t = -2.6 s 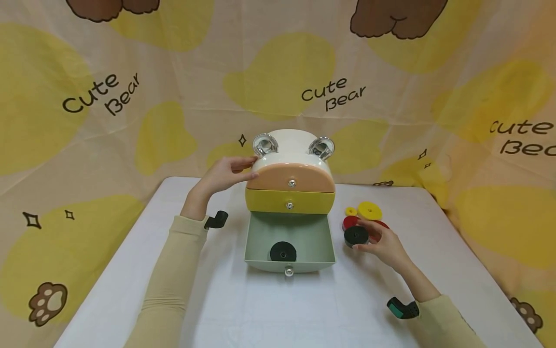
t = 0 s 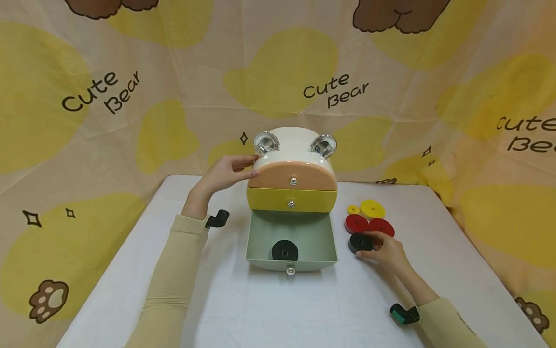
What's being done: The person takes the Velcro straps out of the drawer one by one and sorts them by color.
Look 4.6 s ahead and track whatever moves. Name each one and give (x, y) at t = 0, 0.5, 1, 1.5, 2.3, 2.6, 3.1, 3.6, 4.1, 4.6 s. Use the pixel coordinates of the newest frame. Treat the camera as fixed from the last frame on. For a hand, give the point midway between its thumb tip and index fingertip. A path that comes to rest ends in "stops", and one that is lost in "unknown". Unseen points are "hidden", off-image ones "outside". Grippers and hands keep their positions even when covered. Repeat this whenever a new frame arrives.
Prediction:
right hand: (358, 244) (359, 242) (362, 242) (363, 239) (345, 236) (335, 235) (317, 235) (300, 241) (287, 246) (284, 251)

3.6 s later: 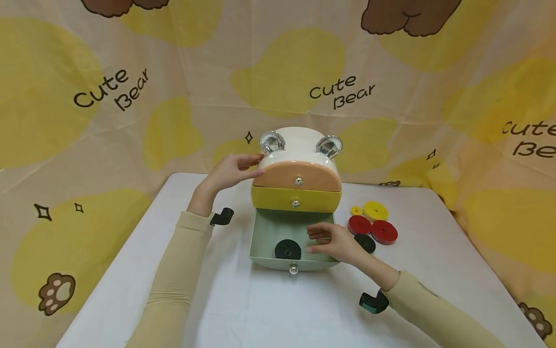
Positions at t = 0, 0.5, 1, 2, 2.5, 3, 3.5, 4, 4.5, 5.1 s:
larger black Velcro strap roll: (288, 250) (288, 250) (288, 250) (288, 251) (287, 250) (291, 242) (299, 235) (308, 232) (322, 231) (338, 230)
right hand: (304, 240) (291, 245) (288, 249) (287, 252) (286, 252) (289, 244) (296, 237) (307, 233) (321, 232) (337, 232)

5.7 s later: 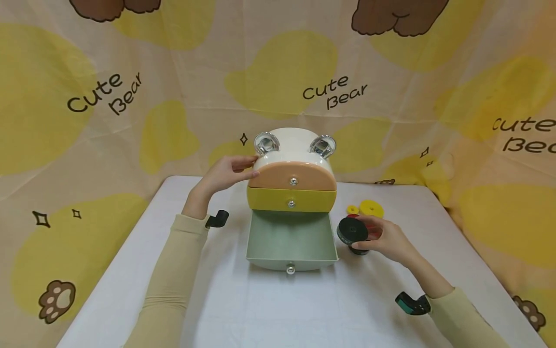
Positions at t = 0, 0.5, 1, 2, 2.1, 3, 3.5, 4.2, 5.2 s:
larger black Velcro strap roll: (352, 231) (368, 237) (379, 244) (389, 252) (388, 252) (388, 251) stops
right hand: (352, 232) (368, 237) (379, 245) (388, 253) (387, 253) (387, 253) (384, 253) (388, 248) (368, 237)

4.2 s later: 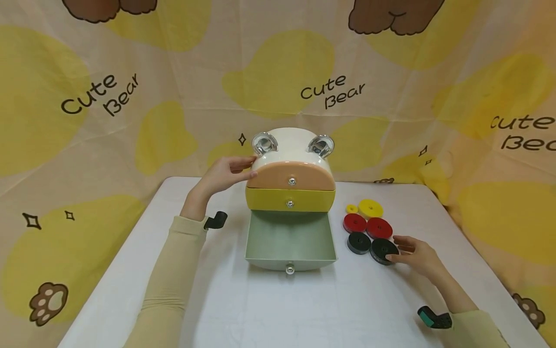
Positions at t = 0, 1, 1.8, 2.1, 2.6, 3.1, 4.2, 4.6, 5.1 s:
pale green drawer: (290, 245) (290, 245) (290, 245) (290, 245) (290, 245) (290, 244) (291, 233) (289, 227) (288, 223)
right hand: (387, 247) (368, 237) (326, 260) (309, 269) (290, 280) (288, 280) (288, 255) (283, 245) (284, 237)

